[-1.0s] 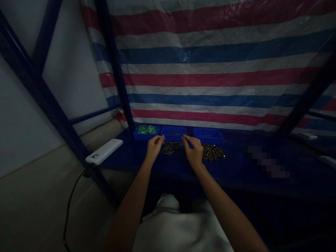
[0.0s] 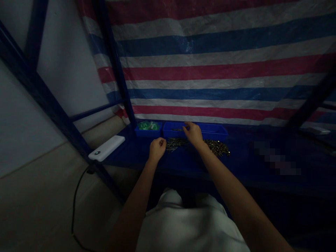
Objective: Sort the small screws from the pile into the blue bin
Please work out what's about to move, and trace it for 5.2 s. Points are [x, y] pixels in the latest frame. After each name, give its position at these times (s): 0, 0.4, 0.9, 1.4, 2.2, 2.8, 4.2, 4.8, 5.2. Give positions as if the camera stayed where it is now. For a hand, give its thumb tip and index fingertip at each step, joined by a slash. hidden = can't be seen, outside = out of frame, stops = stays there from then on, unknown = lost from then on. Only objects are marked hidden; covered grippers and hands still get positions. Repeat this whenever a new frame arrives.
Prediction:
long thin metal screw: hidden hidden hidden hidden [191, 131] [180, 138] [171, 133] hidden hidden
long thin metal screw: hidden hidden hidden hidden hidden hidden [168, 156] [167, 154] [180, 140]
left hand: [165, 141]/[166, 143] [165, 141]/[166, 143] [165, 141]/[166, 143] [165, 141]/[166, 143] [164, 140]/[165, 142] [176, 140]/[178, 136] [171, 134]/[169, 135] [167, 154]/[166, 157] [179, 142]/[177, 145]
right hand: [183, 127]/[183, 124] [176, 149]/[174, 148] [177, 150]/[175, 150] [179, 146]/[176, 148] [188, 136]/[184, 139] [186, 140]/[183, 141] [186, 145]/[184, 143] [184, 148]/[180, 145] [182, 145]/[178, 143]

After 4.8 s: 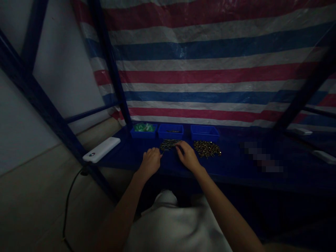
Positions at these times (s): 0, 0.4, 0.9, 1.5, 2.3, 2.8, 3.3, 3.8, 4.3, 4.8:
long thin metal screw: [161, 155] [173, 141] [173, 139] [173, 130] [171, 131] hidden hidden hidden hidden hidden
long thin metal screw: hidden hidden hidden hidden hidden hidden [182, 131] [175, 135] [172, 131] hidden
left hand: [161, 155]/[160, 157] [172, 143]/[170, 146] [159, 138]/[159, 139] [159, 141]/[159, 141] [163, 153]/[160, 154] [163, 147]/[162, 150] [163, 139]/[164, 139] [162, 142]/[163, 141] stops
right hand: [177, 149]/[174, 146] [175, 146]/[172, 145] [179, 138]/[176, 140] [177, 130]/[176, 130] [175, 135]/[173, 134] [170, 148]/[168, 146] [180, 134]/[179, 136] [179, 137]/[179, 138] [177, 130]/[177, 131] [176, 140]/[175, 140]

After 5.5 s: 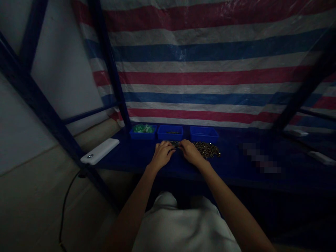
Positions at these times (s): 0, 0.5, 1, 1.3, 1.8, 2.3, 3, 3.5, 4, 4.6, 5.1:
long thin metal screw: hidden [177, 137] [183, 141] [177, 131] [174, 133] hidden hidden hidden hidden hidden hidden
long thin metal screw: hidden hidden hidden hidden hidden hidden [180, 143] [174, 145] [170, 135] [167, 125] [165, 121]
left hand: [175, 151]/[175, 150] [174, 142]/[175, 143] [180, 144]/[179, 145] [175, 135]/[176, 137] [172, 135]/[172, 136] [173, 151]/[173, 152] [179, 146]/[178, 147] [173, 147]/[172, 149] [166, 135]/[167, 137] [166, 131]/[166, 131] [167, 123]/[167, 124]
right hand: [181, 148]/[179, 148] [188, 143]/[185, 140] [189, 145]/[186, 143] stops

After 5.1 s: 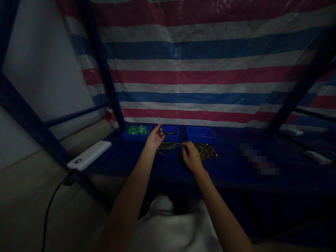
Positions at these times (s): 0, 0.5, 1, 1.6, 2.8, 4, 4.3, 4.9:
long thin metal screw: hidden hidden hidden hidden [170, 143] [174, 134] hidden hidden
left hand: [161, 124]/[162, 125] [158, 136]/[159, 137] [152, 147]/[153, 145] [151, 148]/[153, 146] [159, 150]/[160, 147] [158, 150]/[159, 148] [167, 154]/[167, 153] [167, 151]/[169, 153]
right hand: [184, 148]/[180, 146] [178, 149]/[176, 147] [162, 154]/[163, 153] [164, 151]/[162, 150] [173, 141]/[171, 142] [177, 134]/[177, 131] [174, 150]/[173, 150] [176, 151]/[174, 152]

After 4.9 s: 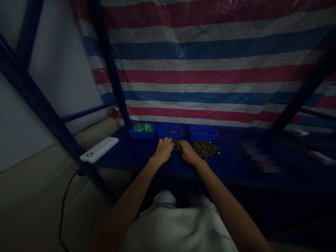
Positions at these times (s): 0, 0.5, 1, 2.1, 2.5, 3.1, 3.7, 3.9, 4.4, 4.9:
long thin metal screw: hidden hidden hidden hidden hidden [173, 139] [177, 134] [174, 120] [162, 126] [176, 135]
left hand: [171, 148]/[173, 150] [174, 135]/[173, 137] [177, 137]/[176, 137] [173, 130]/[173, 132] [166, 141]/[166, 141] [170, 142]/[171, 142] [174, 136]/[174, 139] [174, 127]/[176, 127] [166, 131]/[169, 132] [174, 138]/[174, 139]
right hand: [180, 148]/[178, 149] [187, 143]/[184, 140] [187, 143]/[183, 141] [184, 145]/[180, 143] [176, 147]/[175, 145] [175, 138]/[174, 139] [182, 137]/[182, 136] [183, 141]/[182, 139] [182, 144]/[180, 142] [182, 145]/[179, 143]

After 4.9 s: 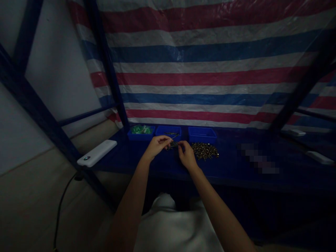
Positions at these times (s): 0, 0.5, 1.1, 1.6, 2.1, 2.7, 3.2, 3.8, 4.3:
long thin metal screw: hidden hidden hidden hidden hidden hidden [173, 142] [173, 136] [159, 132]
left hand: [172, 141]/[173, 141] [167, 133]/[169, 133] [163, 145]/[164, 143] [160, 143]/[161, 142] [148, 150]/[148, 146] [157, 156]/[159, 156] [170, 143]/[171, 146] [172, 138]/[174, 136] [164, 136]/[168, 137]
right hand: [180, 147]/[178, 145] [181, 147]/[178, 145] [170, 146]/[172, 147] [170, 145]/[171, 145] [162, 149]/[162, 149] [163, 154]/[161, 154] [177, 142]/[175, 139] [183, 146]/[180, 143] [183, 147]/[180, 144]

